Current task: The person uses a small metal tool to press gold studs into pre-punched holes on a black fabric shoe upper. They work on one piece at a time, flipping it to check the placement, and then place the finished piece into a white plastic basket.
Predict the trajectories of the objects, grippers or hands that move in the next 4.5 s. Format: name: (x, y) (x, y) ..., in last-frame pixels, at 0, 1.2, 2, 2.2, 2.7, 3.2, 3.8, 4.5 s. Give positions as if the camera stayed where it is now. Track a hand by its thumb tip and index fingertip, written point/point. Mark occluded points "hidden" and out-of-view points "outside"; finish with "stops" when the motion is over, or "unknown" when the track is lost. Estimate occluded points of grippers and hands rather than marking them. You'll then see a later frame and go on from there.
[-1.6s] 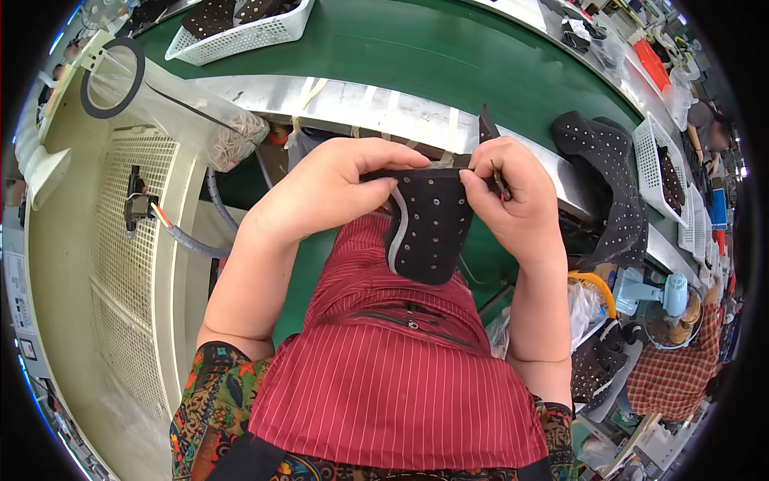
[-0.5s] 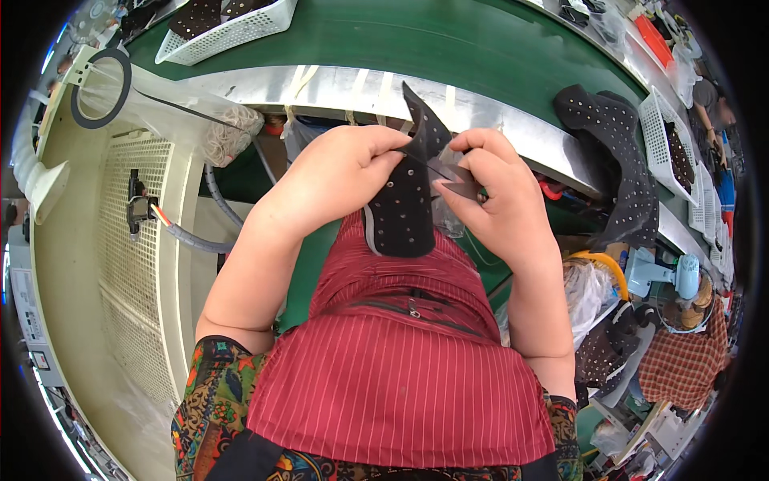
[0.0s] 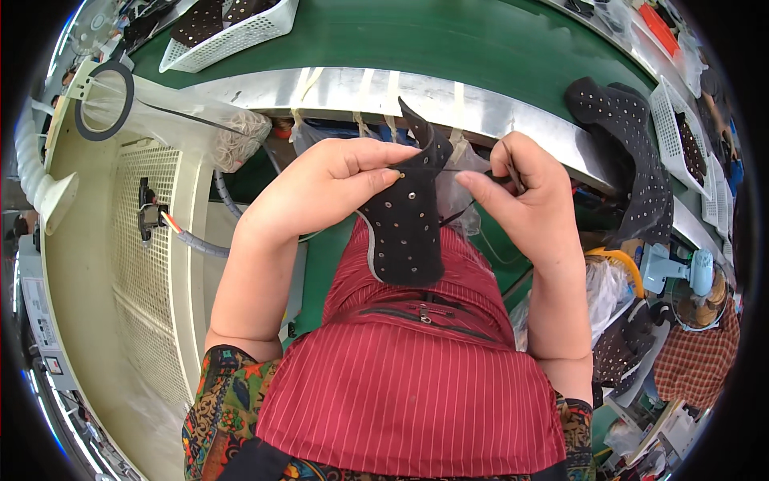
black studded fabric shoe upper: (406, 204) (410, 222) (417, 217) (415, 210) (415, 208) (414, 216) (418, 201) (427, 204)
small metal thread snips: (513, 172) (493, 165) (495, 170) (496, 165) (507, 151) (486, 151) (503, 151) (498, 138)
thin black tape strip: (442, 170) (428, 183) (451, 174) (453, 167) (455, 205) (449, 210) (461, 206) (460, 199)
left hand: (392, 175)/(415, 157) (379, 199)/(409, 187) (414, 185)/(427, 172) (413, 178)/(432, 162) (412, 179)/(439, 159) (420, 186)/(434, 168) (411, 170)/(424, 160) (423, 182)/(445, 154)
right hand: (469, 179)/(504, 178) (457, 190)/(465, 182) (465, 187)/(467, 168) (470, 179)/(479, 156) (470, 166)/(490, 161) (457, 168)/(482, 165) (475, 160)/(483, 152) (473, 149)/(481, 143)

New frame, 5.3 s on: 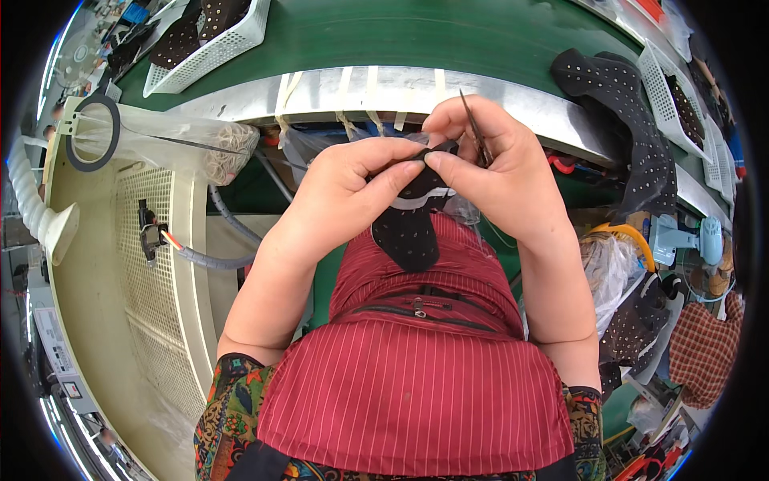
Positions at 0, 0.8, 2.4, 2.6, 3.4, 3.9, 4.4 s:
black studded fabric shoe upper: (412, 198) (391, 195) (354, 233) (363, 238) (344, 242) (322, 251) (337, 255)
small metal thread snips: (476, 132) (431, 162) (549, 199) (580, 216) (534, 208) (488, 183) (389, 215)
thin black tape strip: hidden (394, 141) (472, 205) (481, 196) hidden hidden (355, 217)
left hand: (414, 168)/(421, 153) (373, 149)/(377, 139) (331, 211)/(336, 202) (358, 200)/(361, 193) (332, 207)/(338, 205) (303, 228)/(313, 225) (326, 234)/(332, 228)
right hand: (439, 156)/(435, 132) (430, 166)/(430, 141) (545, 199)/(549, 192) (568, 211)/(574, 207) (528, 218)/(530, 203) (491, 196)/(485, 174) (384, 227)/(376, 205)

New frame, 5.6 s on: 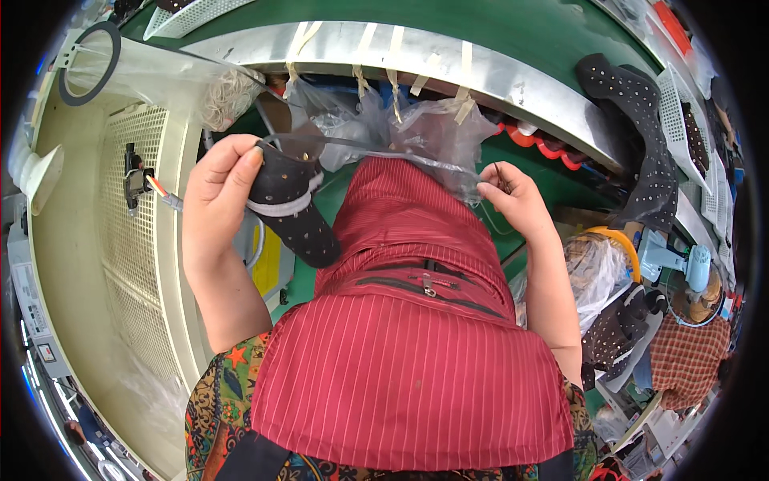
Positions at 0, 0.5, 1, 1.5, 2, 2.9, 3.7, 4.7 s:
black studded fabric shoe upper: (286, 192) (352, 190) (355, 184) (349, 177) (345, 185) (338, 187) (324, 193) (361, 209)
small metal thread snips: (500, 183) (456, 172) (431, 181) (493, 177) (458, 163) (525, 160) (553, 161) (412, 165)
thin black tape strip: (367, 149) (392, 174) (391, 170) (389, 152) (386, 133) (397, 135) hidden (370, 179)
left hand: (254, 159)/(264, 156) (333, 154)/(338, 153) (331, 141)/(338, 141) (319, 131)/(323, 131) (318, 133)/(332, 132) (297, 143)/(305, 141) (306, 165)/(310, 159) (336, 197)/(340, 192)
right hand: (482, 187)/(484, 186) (445, 186)/(456, 155) (417, 188)/(421, 168) (470, 163)/(472, 161) (440, 159)/(447, 145) (498, 162)/(501, 163) (538, 156)/(541, 146) (397, 177)/(404, 166)

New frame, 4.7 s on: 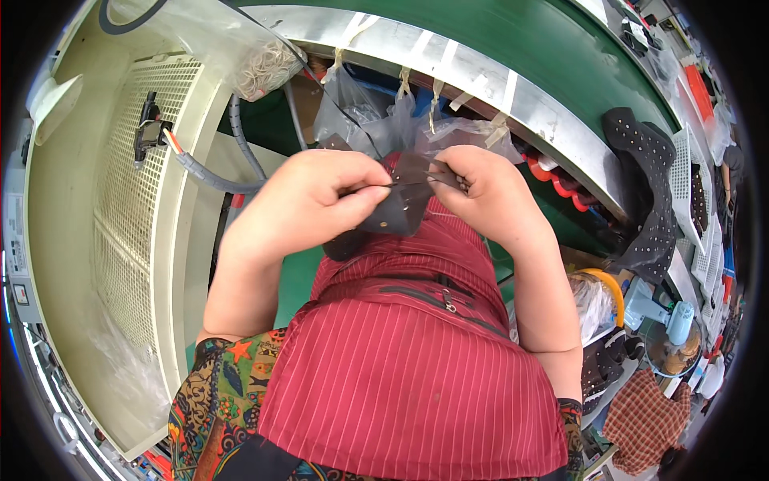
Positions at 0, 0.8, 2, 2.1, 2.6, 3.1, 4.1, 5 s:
black studded fabric shoe upper: (396, 210) (263, 192) (355, 191) (361, 193) (375, 172) (374, 177) (391, 185) (382, 187)
small metal thread snips: (449, 178) (531, 265) (404, 143) (415, 151) (449, 147) (450, 145) (447, 154) (416, 187)
thin black tape strip: (408, 183) hidden hidden hidden (386, 147) (391, 148) (397, 150) (379, 155)
left hand: (374, 194)/(377, 190) (250, 160)/(252, 156) (340, 174)/(346, 159) (349, 176)/(352, 160) (359, 159)/(359, 149) (355, 157)/(357, 149) (381, 156)/(387, 150) (368, 153)/(377, 160)
right hand: (433, 187)/(441, 177) (526, 268)/(536, 268) (382, 167)/(376, 168) (389, 177)/(388, 174) (418, 157)/(423, 153) (425, 161)/(432, 157) (409, 163)/(401, 153) (401, 183)/(392, 159)

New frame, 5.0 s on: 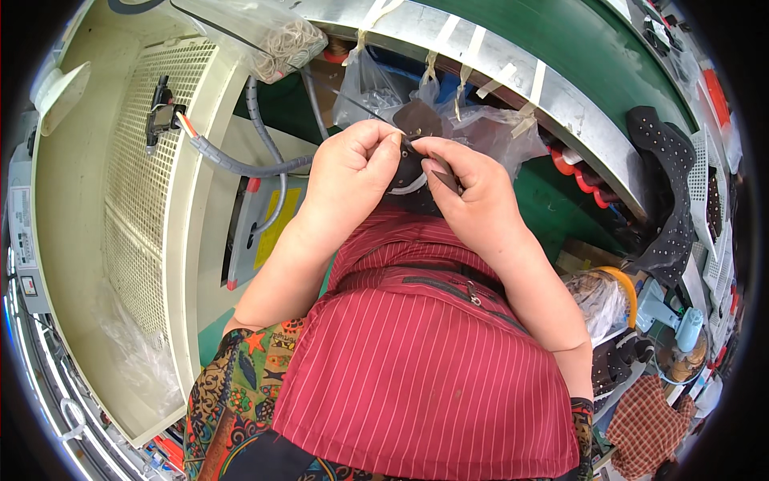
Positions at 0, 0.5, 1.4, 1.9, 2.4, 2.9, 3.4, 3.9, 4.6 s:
black studded fabric shoe upper: (408, 174) (416, 168) (420, 171) (422, 176) (417, 177) (383, 158) (396, 166) (399, 173) (398, 188)
small metal thread snips: (445, 176) (478, 156) (470, 144) (461, 154) (451, 157) (486, 151) (488, 140) (484, 146) (475, 152)
thin black tape strip: (406, 141) (419, 138) (422, 140) (426, 144) (418, 147) (400, 134) (398, 132) (397, 138) (389, 159)
left hand: (395, 139)/(403, 146) (396, 140)/(403, 143) (402, 142)/(408, 147) (411, 149)/(414, 144) (409, 156)/(417, 149) (342, 127)/(362, 127) (344, 133)/(361, 130) (342, 133)/(360, 135) (340, 145)/(357, 148)
right hand: (429, 171)/(420, 145) (439, 155)/(446, 159) (441, 150)/(446, 150) (436, 158)/(437, 156) (429, 162)/(431, 154) (449, 154)/(457, 151) (450, 141)/(470, 152) (449, 149)/(464, 152) (436, 159)/(439, 140)

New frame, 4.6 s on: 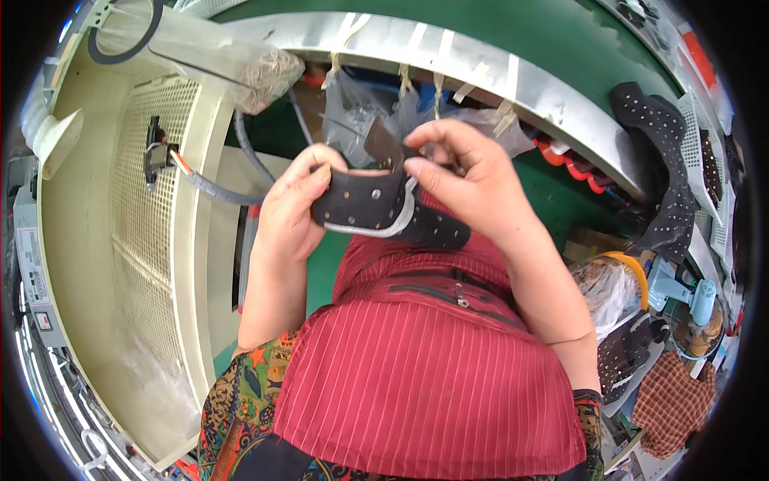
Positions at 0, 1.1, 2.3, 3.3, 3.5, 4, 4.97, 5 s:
black studded fabric shoe upper: (379, 202) (380, 194) (396, 209) (396, 206) (395, 210) (409, 186) (399, 191) (400, 192)
small metal thread snips: (449, 156) (398, 186) (451, 178) (452, 152) (443, 167) (469, 163) (434, 237) (427, 233)
thin black tape strip: (367, 176) hidden (402, 181) (401, 173) (400, 172) (398, 168) hidden hidden
left hand: (319, 168)/(336, 168) (360, 197)/(366, 182) (377, 197)/(394, 168) (376, 200)/(401, 169) (375, 200)/(401, 171) (372, 194)/(377, 168) (380, 207)/(386, 189) (378, 207)/(384, 189)
right hand: (412, 169)/(414, 150) (403, 198)/(405, 176) (433, 187)/(432, 164) (427, 168)/(437, 150) (420, 172)/(421, 152) (434, 168)/(437, 153) (439, 204)/(422, 195) (437, 205)/(420, 195)

